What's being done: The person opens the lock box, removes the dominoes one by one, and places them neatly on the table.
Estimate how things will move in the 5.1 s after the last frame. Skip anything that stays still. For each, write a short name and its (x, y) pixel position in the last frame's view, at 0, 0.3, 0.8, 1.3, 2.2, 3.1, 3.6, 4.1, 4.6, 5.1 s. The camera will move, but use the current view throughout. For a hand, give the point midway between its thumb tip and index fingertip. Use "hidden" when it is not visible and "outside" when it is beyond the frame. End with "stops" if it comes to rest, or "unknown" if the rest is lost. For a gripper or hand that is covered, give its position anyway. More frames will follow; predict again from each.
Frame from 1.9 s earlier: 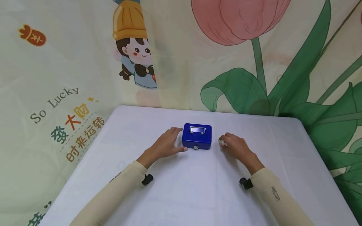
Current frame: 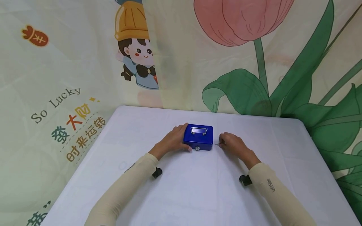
small silver keys: (219, 144) (220, 145) (220, 148) (213, 155) (197, 153) (196, 151) (195, 154) stops
right hand: (210, 144) (211, 145) (211, 149) (203, 156) (190, 155) (187, 156) stops

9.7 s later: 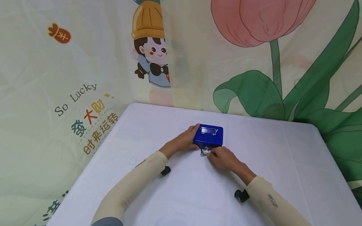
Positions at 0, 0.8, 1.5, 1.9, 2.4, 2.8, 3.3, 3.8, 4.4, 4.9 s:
right hand: (199, 156) (212, 147) (209, 139) (209, 139) (209, 139) (209, 138) (209, 137) (212, 136) (214, 133) (214, 132)

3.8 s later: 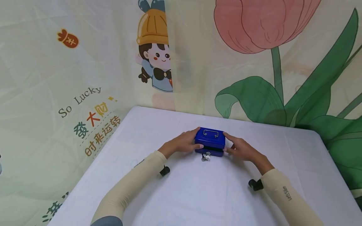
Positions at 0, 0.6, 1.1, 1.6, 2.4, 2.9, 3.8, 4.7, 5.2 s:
left hand: (192, 135) (193, 135) (190, 132) (189, 129) (190, 128) (190, 127) (189, 126) (187, 130) (190, 135)
right hand: (213, 140) (215, 138) (215, 136) (215, 134) (214, 131) (214, 131) (215, 130) (215, 131) (201, 135)

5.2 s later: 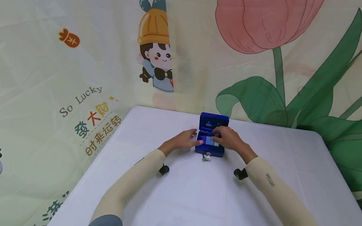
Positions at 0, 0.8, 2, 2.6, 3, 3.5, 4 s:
right hand: (202, 136) (195, 140) (192, 143) (190, 143) stops

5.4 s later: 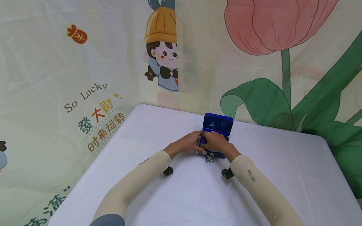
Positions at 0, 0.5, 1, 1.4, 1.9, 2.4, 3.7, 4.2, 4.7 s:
purple domino: (205, 141) (206, 141) (209, 139) (213, 140) (216, 140) (221, 141) (234, 141) (237, 142) (237, 145)
right hand: (192, 142) (193, 141) (195, 141) (198, 141) (203, 142) (208, 141) (221, 142) (224, 143) (224, 144)

